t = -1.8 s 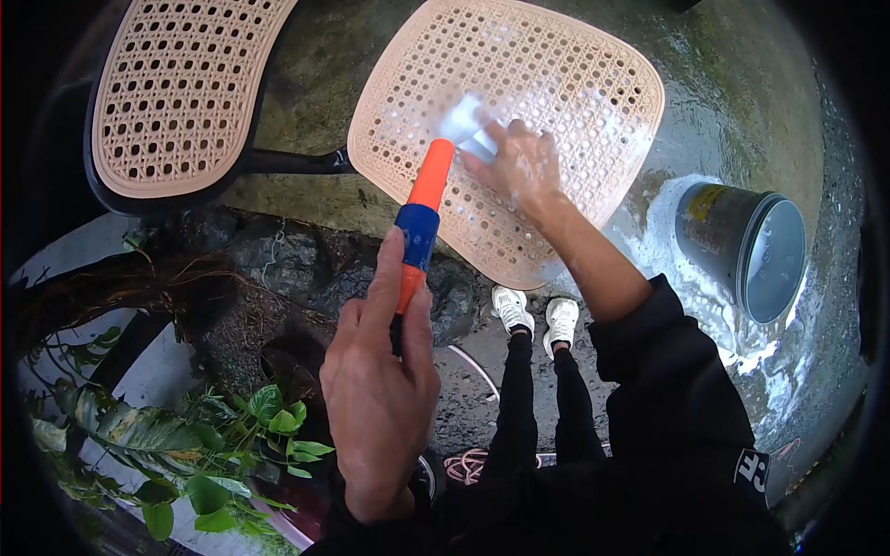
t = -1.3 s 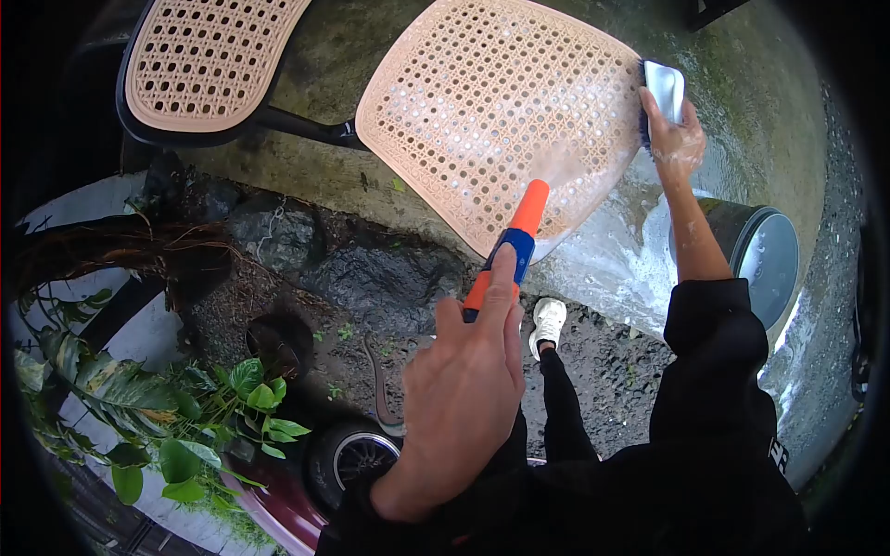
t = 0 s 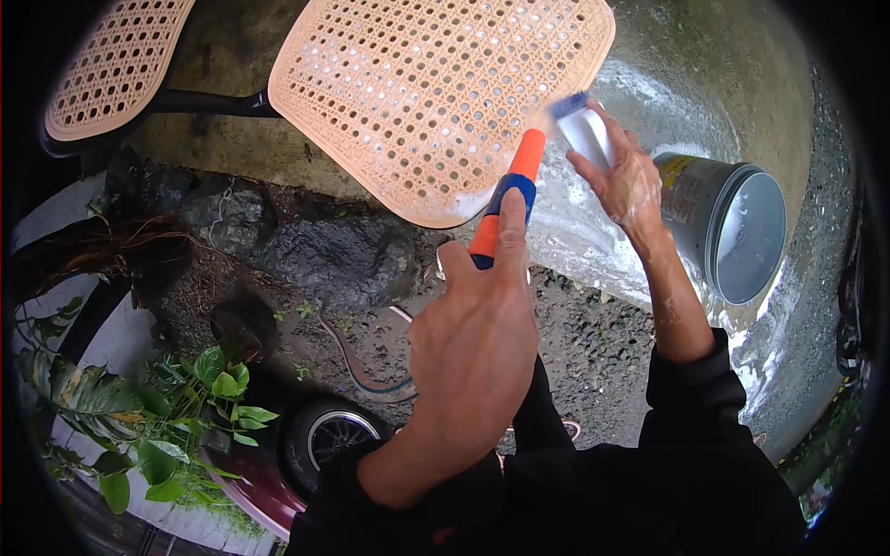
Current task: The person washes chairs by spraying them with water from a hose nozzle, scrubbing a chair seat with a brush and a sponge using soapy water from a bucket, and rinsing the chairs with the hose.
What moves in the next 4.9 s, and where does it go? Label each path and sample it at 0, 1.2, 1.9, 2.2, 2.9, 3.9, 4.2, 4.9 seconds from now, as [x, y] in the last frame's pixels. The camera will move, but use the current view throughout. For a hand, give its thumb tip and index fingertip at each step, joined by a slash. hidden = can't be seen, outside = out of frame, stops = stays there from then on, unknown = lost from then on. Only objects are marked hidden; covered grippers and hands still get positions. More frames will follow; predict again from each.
orange and blue hose nozzle with hose: [510, 195] [498, 206] [483, 197] [462, 198] [420, 196] [368, 218] [394, 221] [465, 209]
white scrub brush with blue bristles: [581, 131] [574, 133] [639, 65] [581, 65] [534, 44] [518, 29] [554, 65] [517, 65]
left hand: [518, 263]/[507, 206] [496, 290]/[487, 218] [486, 276]/[477, 205] [468, 274]/[454, 208] [431, 268]/[412, 201] [385, 281]/[373, 228] [406, 286]/[401, 229] [476, 273]/[476, 213]
right hand: [575, 150]/[601, 94] [586, 161]/[571, 105] [614, 85]/[630, 31] [557, 36]/[613, 20] [505, 32]/outside [468, 25]/outside [500, 57]/[546, 16] [460, 42]/[498, 10]

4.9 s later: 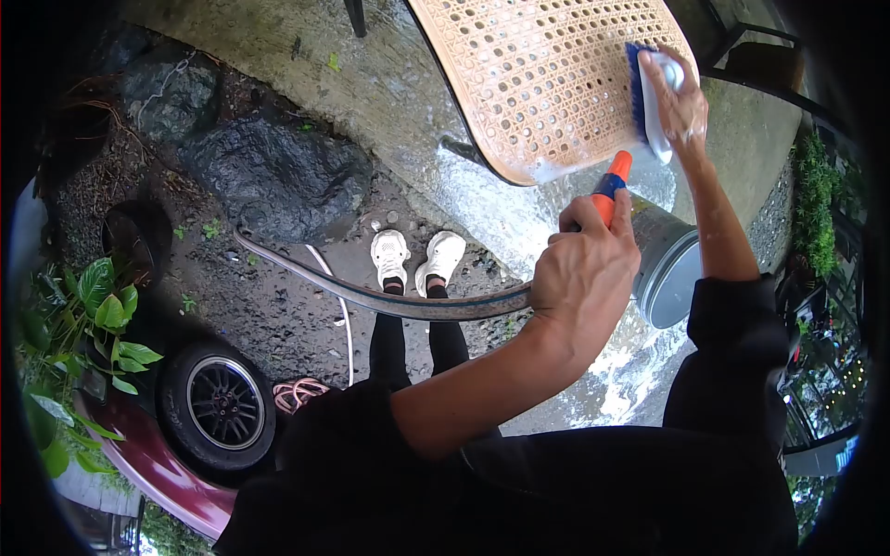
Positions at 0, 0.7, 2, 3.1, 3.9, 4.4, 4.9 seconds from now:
orange and blue hose nozzle with hose: [610, 186] [604, 185] [593, 146] [604, 138] [655, 188] [666, 214] [662, 249]
white scrub brush with blue bristles: [652, 97] [676, 206] [649, 148] [666, 91] [630, 164] [629, 163] [568, 195]
left hand: [599, 244]/[612, 193] [585, 248]/[598, 195] [575, 216]/[588, 154] [586, 205]/[592, 149] [629, 232]/[644, 176] [649, 253]/[654, 206] [644, 295]/[655, 246]
right hand: [642, 57]/[657, 50] [684, 173]/[701, 173] [640, 124]/[681, 121] [646, 89]/[670, 63] [608, 184]/[645, 146] [611, 190]/[644, 159] [568, 216]/[582, 172]

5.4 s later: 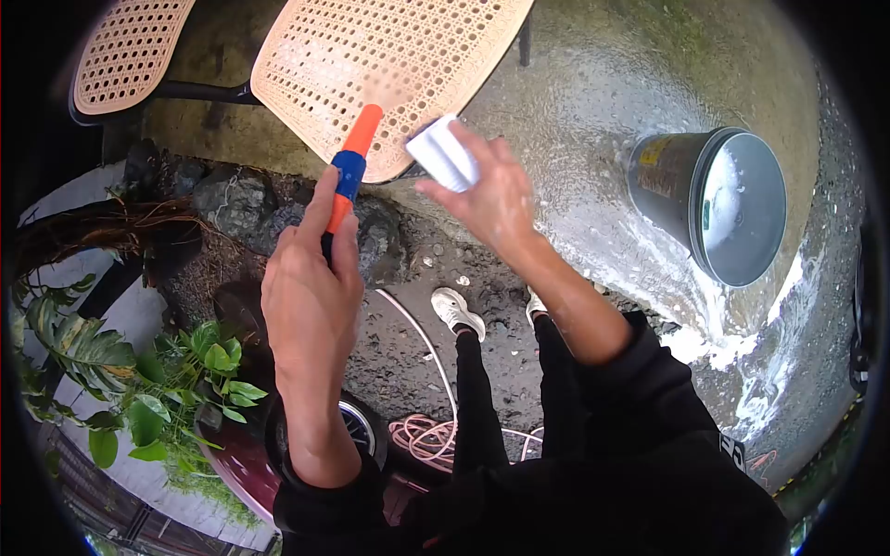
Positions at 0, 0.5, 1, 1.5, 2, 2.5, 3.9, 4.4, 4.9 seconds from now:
orange and blue hose nozzle with hose: [349, 167] [373, 146] [365, 94] [359, 110] [389, 103] [341, 119] [264, 140] [229, 151] [216, 88]
white scrub brush with blue bristles: [444, 154] [414, 168] [479, 14] [514, 1] [453, 101] outside [349, 147] [327, 130] [371, 144]
left hand: [345, 224]/[330, 179] [364, 203]/[355, 157] [359, 142]/[343, 102] [361, 163]/[347, 119] [376, 157]/[364, 122] [330, 167]/[320, 135] [255, 179]/[249, 154] [223, 197]/[217, 163] [201, 124]/[205, 100]
right hand: [438, 179]/[454, 134] [417, 192]/[402, 142] [475, 39]/[489, 4] [507, 30]/outside [452, 121]/[447, 72] [511, 18]/outside [355, 172]/[351, 120] [333, 154]/[332, 104] [369, 173]/[372, 118]

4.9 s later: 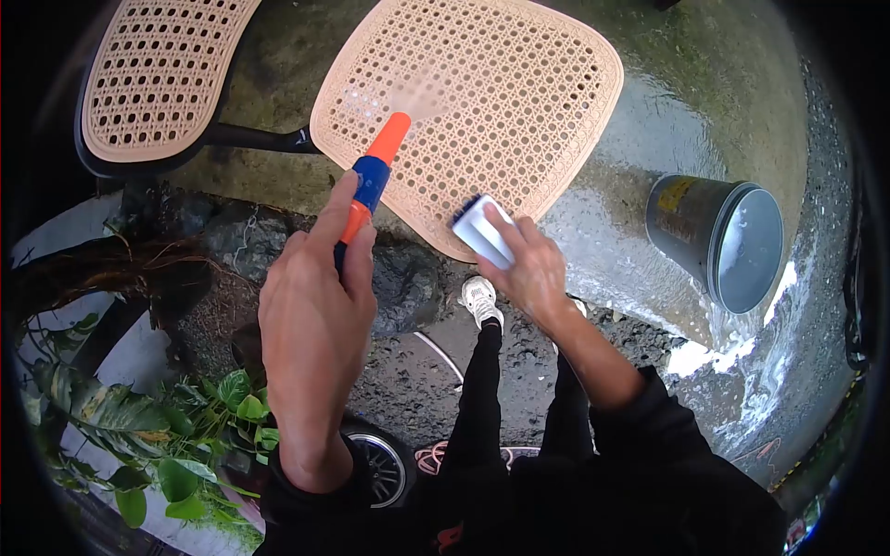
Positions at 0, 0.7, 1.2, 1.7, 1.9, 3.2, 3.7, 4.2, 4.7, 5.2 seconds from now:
orange and blue hose nozzle with hose: [370, 178] [379, 153] [383, 184] [417, 227] [428, 132] [365, 227] [376, 225] [582, 160] hidden hidden
white scrub brush with blue bristles: [487, 232] [479, 113] [774, 215] hidden hidden hidden hidden hidden hidden hidden
left hand: [360, 229]/[345, 187] [366, 198]/[361, 152] [365, 232]/[361, 192] [397, 312]/[376, 231] [442, 158]/[434, 130] [369, 111]/[372, 112] [353, 129]/[351, 125] [286, 118]/[287, 108] [188, 94]/[204, 81] [102, 66]/[113, 49]
right hand: [482, 259]/[491, 206] [482, 138]/[487, 92] [758, 205]/[788, 199] [493, 103]/[460, 112] [455, 204]/[443, 202] [456, 309]/[460, 257] [447, 317]/[451, 270] [620, 253]/[632, 216] outside/[128, 470] unknown

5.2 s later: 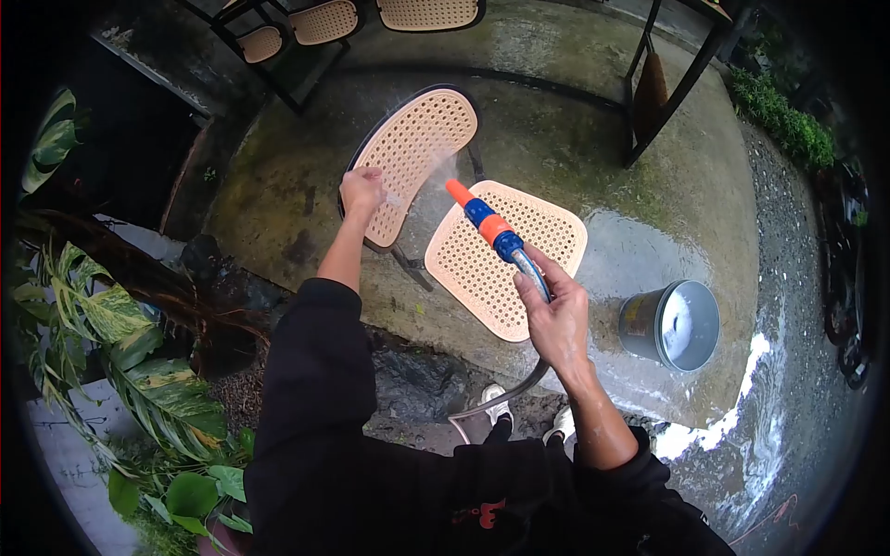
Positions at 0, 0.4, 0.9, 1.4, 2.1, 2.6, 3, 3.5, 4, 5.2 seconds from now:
orange and blue hose nozzle with hose: [485, 220] [479, 274] [589, 295] [560, 314] [594, 279] [633, 278] [619, 265] [606, 291] [629, 322] [447, 361]
beige woven chair with black frame: [506, 256] [507, 257] [493, 244] [444, 231] [483, 177] [514, 187] [509, 188] [494, 185] [486, 186] [486, 186]
left hand: [377, 176]/[379, 169] [353, 184]/[387, 186] [330, 221]/[346, 200] [343, 337]/[338, 324] [555, 219]/[522, 206] [553, 226]/[551, 213] [546, 218]/[542, 202] [543, 217]/[539, 195] [553, 265]/[561, 227] [388, 543]/[383, 541]
right hand: [520, 279]/[527, 250] [519, 322]/[521, 297] [614, 337]/[621, 318] [587, 353]/[590, 332] [607, 313]/[610, 297] [652, 293]/[648, 293] [632, 281]/[628, 278] [616, 310]/[612, 307] [635, 359]/[633, 345] [480, 389]/[491, 369]

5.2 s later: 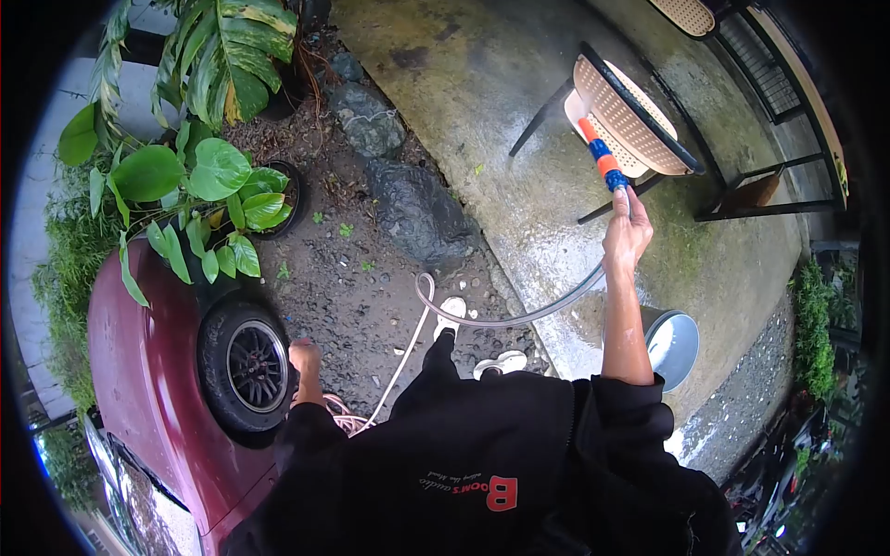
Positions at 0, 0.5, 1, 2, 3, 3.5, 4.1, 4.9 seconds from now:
orange and blue hose nozzle with hose: [604, 156] [645, 214] [659, 227] [606, 211] [637, 159] [631, 155] [644, 158] [650, 170]
beige woven chair with black frame: [612, 132] [612, 132] [612, 132] [613, 86] [610, 37] [603, 34] [606, 34] [612, 44]
left hand: [309, 346]/[304, 341] [380, 233]/[376, 226] [614, 137]/[611, 138] [711, 44]/[713, 24] [711, 25]/outside [711, 25]/outside [709, 20]/outside [715, 19]/outside
right hand: [617, 192]/[622, 192] [648, 254]/[651, 254] [654, 289]/[660, 282] [606, 242]/[602, 239] [628, 179]/[620, 170] [627, 171]/[621, 165] [633, 175]/[631, 171] [639, 185]/[636, 182]

